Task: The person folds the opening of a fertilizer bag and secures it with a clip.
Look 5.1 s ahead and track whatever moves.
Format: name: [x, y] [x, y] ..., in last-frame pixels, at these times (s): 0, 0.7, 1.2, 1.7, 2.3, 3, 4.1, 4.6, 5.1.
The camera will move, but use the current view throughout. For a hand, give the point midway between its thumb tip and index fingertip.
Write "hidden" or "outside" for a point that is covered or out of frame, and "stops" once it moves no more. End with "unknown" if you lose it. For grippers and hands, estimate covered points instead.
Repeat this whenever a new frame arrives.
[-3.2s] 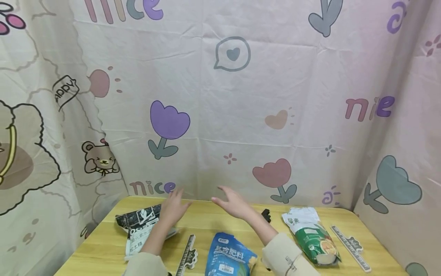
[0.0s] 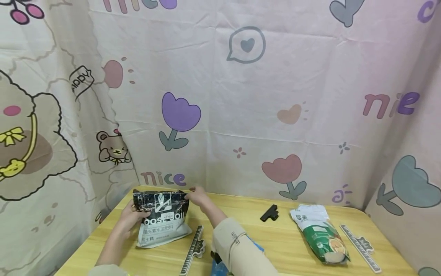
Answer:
black and white fertilizer bag: [163, 220] [164, 219] [165, 219] [164, 221] [163, 223] [163, 225] [165, 231] stops
left hand: [139, 209] [142, 209] [143, 199] [142, 206] [139, 212] [139, 212] [158, 215] [168, 217] [164, 218]
right hand: [181, 196] [182, 200] [181, 205] [178, 212] [178, 215] [170, 213] [171, 218] [170, 217] [174, 218]

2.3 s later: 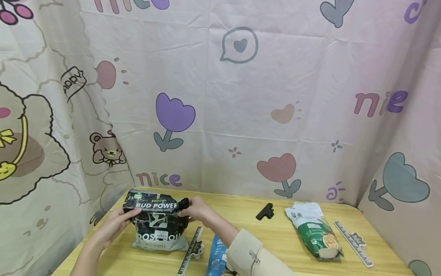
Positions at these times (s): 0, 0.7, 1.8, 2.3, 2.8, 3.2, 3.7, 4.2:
black and white fertilizer bag: [158, 224] [159, 226] [160, 231] stops
left hand: [134, 213] [134, 214] [153, 215] [163, 217] [160, 218] [155, 216] [146, 214] [133, 213]

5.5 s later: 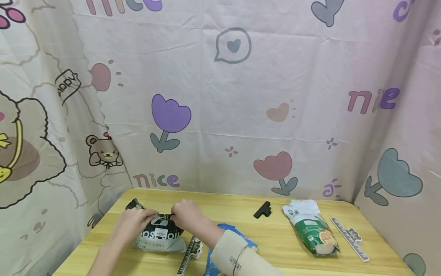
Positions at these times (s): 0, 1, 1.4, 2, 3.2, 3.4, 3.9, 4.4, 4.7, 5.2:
left hand: [151, 217] [156, 218] [157, 217] [157, 217] [143, 212] [143, 212] [137, 211] [145, 216] [142, 219] [139, 224]
right hand: [166, 220] [166, 219] [163, 216] [166, 220] [170, 221] [171, 221] [176, 219] [173, 223] [177, 232] [190, 253]

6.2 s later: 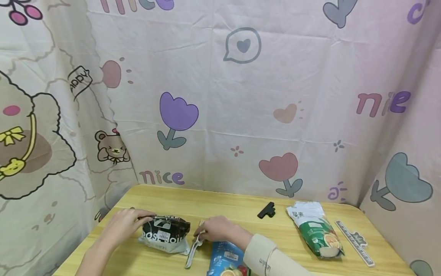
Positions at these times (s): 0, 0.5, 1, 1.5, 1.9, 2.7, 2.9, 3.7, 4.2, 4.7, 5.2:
piano-key pattern clip: [196, 245] [201, 237] [203, 211] [193, 190] [182, 190] [169, 195] [168, 201] [158, 210] [157, 212] [162, 213] [163, 211]
left hand: [147, 220] [147, 219] [146, 216] [139, 216] [135, 214] [136, 209] [135, 209] [135, 211] [136, 211] [136, 211] [135, 216]
right hand: [191, 241] [193, 232] [199, 208] [192, 187] [182, 191] [171, 195] [169, 200] [157, 213] [154, 215] [172, 223] [176, 221]

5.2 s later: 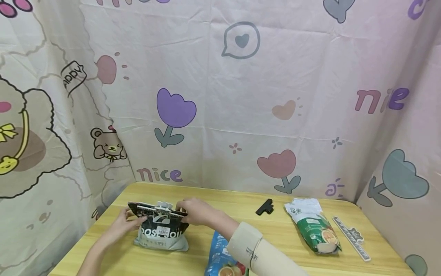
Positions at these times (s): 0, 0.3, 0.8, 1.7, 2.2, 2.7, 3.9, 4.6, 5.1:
black and white fertilizer bag: [161, 229] [162, 227] [164, 226] [167, 222] [167, 221] hidden [166, 221] stops
piano-key pattern clip: [161, 209] [164, 208] [167, 204] [173, 200] [175, 201] hidden [176, 201] stops
blue fertilizer bag: [223, 255] [223, 255] [223, 255] [223, 255] [223, 255] [223, 255] [223, 255] [243, 250] [246, 243]
left hand: [133, 214] [138, 227] [141, 226] [146, 220] unknown
right hand: [175, 219] [177, 217] [181, 213] [186, 207] [188, 210] [192, 202] [254, 236] [257, 249] [259, 237]

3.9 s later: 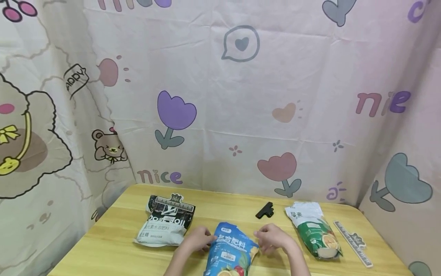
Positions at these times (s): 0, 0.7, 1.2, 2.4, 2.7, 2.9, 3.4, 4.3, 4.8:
blue fertilizer bag: [231, 253] [234, 253] [237, 247] [238, 237] [238, 228] [238, 222] [236, 228] [240, 225] [241, 223]
left hand: [210, 241] [212, 243] [213, 235] [215, 221] [215, 213] [215, 211] [224, 210] [231, 209] [231, 206]
right hand: [253, 240] [256, 252] [258, 241] [261, 220] [262, 211] [263, 208] [256, 209] [257, 209] [260, 209]

